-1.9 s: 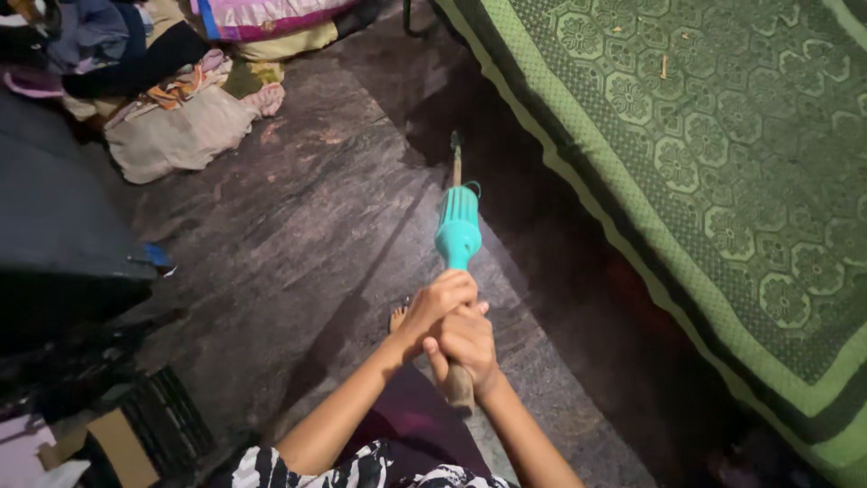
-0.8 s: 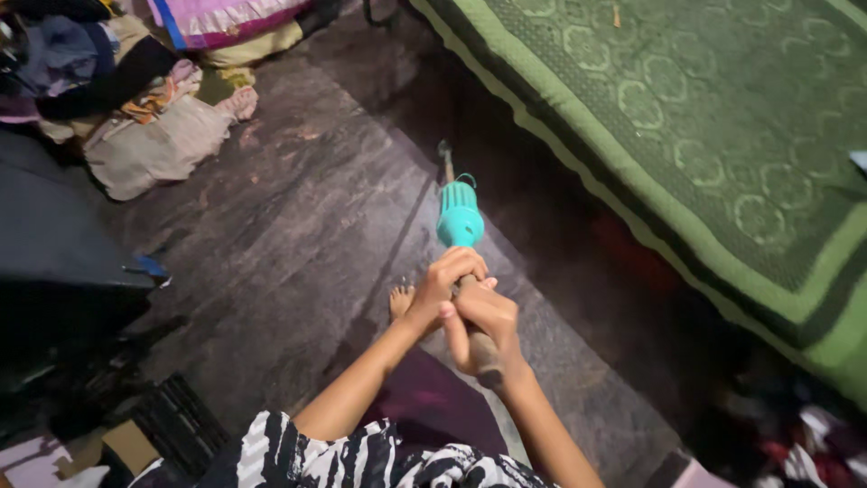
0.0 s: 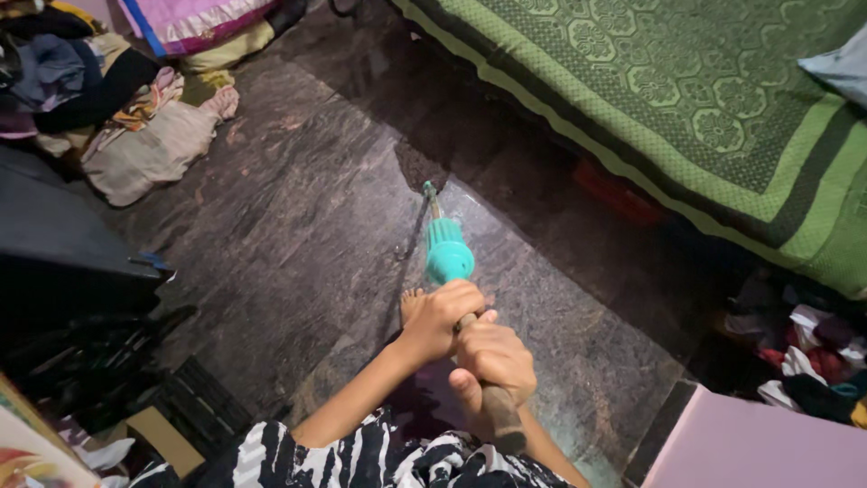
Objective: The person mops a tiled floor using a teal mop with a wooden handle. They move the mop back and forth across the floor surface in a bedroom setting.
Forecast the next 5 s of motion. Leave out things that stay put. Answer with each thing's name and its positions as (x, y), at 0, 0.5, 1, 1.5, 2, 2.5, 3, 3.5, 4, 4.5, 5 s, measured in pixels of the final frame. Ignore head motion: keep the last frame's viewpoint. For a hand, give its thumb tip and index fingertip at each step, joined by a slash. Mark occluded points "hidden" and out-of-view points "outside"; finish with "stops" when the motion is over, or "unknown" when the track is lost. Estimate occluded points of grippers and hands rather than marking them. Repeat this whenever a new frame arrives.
teal mop with wooden handle: (450, 260) (433, 182) (421, 92) (450, 155) (536, 397) (510, 310) (447, 124) (450, 134) (516, 314) (566, 406) (522, 269)
left hand: (492, 316)/(475, 314) (494, 238)/(482, 234) (471, 139)/(458, 144) (503, 194)/(489, 198) (623, 420)/(604, 416) (582, 341)/(578, 334) (503, 172)/(494, 172) (488, 188)/(474, 188) (583, 376)/(566, 375) outside (589, 344)/(585, 338)
right hand: (451, 371)/(475, 380) (481, 253)/(493, 271) (454, 129)/(454, 147) (474, 213)/(467, 198) outside outside/(690, 477) (520, 172)/(513, 201) (458, 196)/(462, 211) (580, 421)/(576, 445) outside (652, 413)/(620, 408)

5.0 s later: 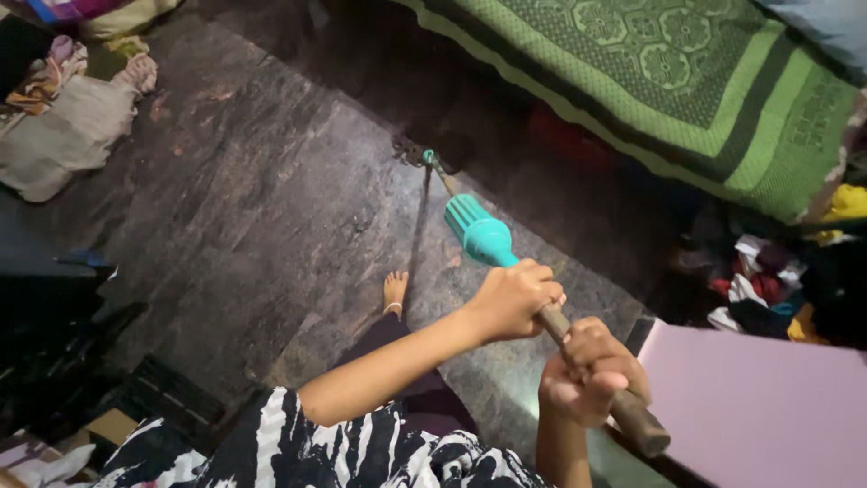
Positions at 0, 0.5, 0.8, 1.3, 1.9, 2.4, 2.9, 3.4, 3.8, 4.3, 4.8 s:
teal mop with wooden handle: (486, 239) (441, 107) (446, 127) (511, 366) (535, 437) (505, 266) (507, 177) (500, 295) (514, 433) (557, 456) (569, 313)
left hand: (556, 309)/(553, 303) (485, 164)/(474, 171) (484, 182)/(475, 188) (560, 408)/(541, 408) (557, 465)/(537, 466) (524, 314)/(513, 316) (512, 219)/(502, 222) (503, 333)/(488, 334) (524, 461)/(507, 463) outside/(576, 486) (638, 380)/(638, 367)
right hand: (619, 389)/(587, 380) (468, 173)/(471, 191) (455, 202)/(465, 222) outside outside (484, 362)/(500, 390) (461, 241)/(476, 261) (434, 387)/(454, 406) outside outside (744, 476)/(714, 460)

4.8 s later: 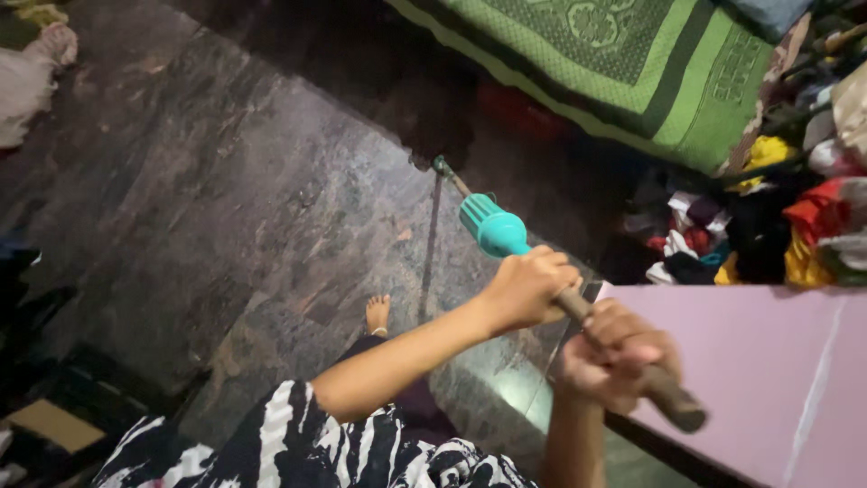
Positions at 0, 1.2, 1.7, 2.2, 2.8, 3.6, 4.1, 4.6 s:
teal mop with wooden handle: (500, 233) (488, 322) (444, 421) (376, 337) (274, 259) (357, 401) (415, 430) (306, 351)
left hand: (569, 300)/(569, 288) (596, 360)/(595, 350) (535, 400)/(532, 391) (472, 333)/(470, 325) (378, 258)/(376, 251) (457, 364)/(450, 361) (509, 393)/(501, 388) (414, 322)/(407, 317)
right hand: (644, 355)/(624, 352) outside outside (622, 422)/(585, 417) (457, 267)/(453, 292) (590, 463)/(574, 474) outside (520, 366)/(509, 380)

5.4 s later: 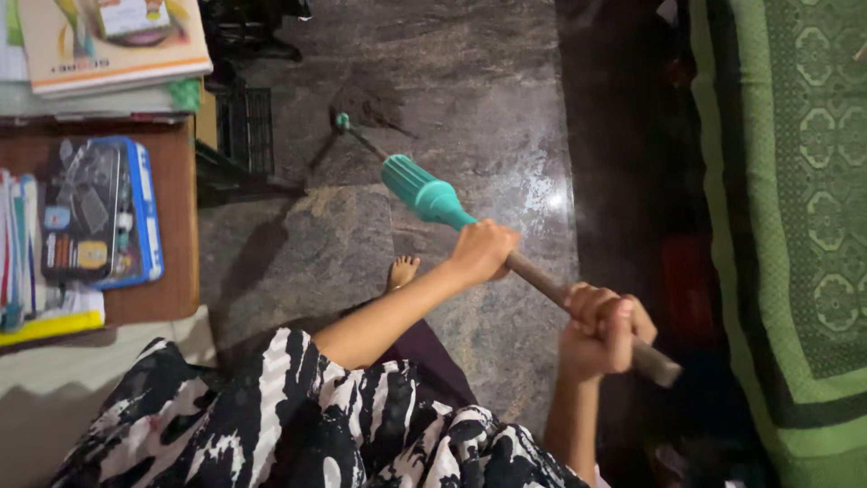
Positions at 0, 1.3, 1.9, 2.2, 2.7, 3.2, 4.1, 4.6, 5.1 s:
teal mop with wooden handle: (435, 201) (444, 261) (388, 189) (441, 261) (510, 379) (475, 310) (407, 258) (493, 341) (464, 335)
left hand: (506, 263)/(505, 251) (520, 321)/(517, 311) (470, 242)/(467, 233) (530, 327)/(529, 314) outside/(620, 471) (591, 370)/(586, 357) (511, 295)/(509, 284) (611, 424)/(606, 406) (561, 403)/(559, 384)
right hand: (628, 303)/(608, 333) (672, 404)/(632, 410) (582, 269)/(563, 295) (709, 415)/(665, 438) outside outside/(743, 486) (694, 348)/(651, 365) outside outside

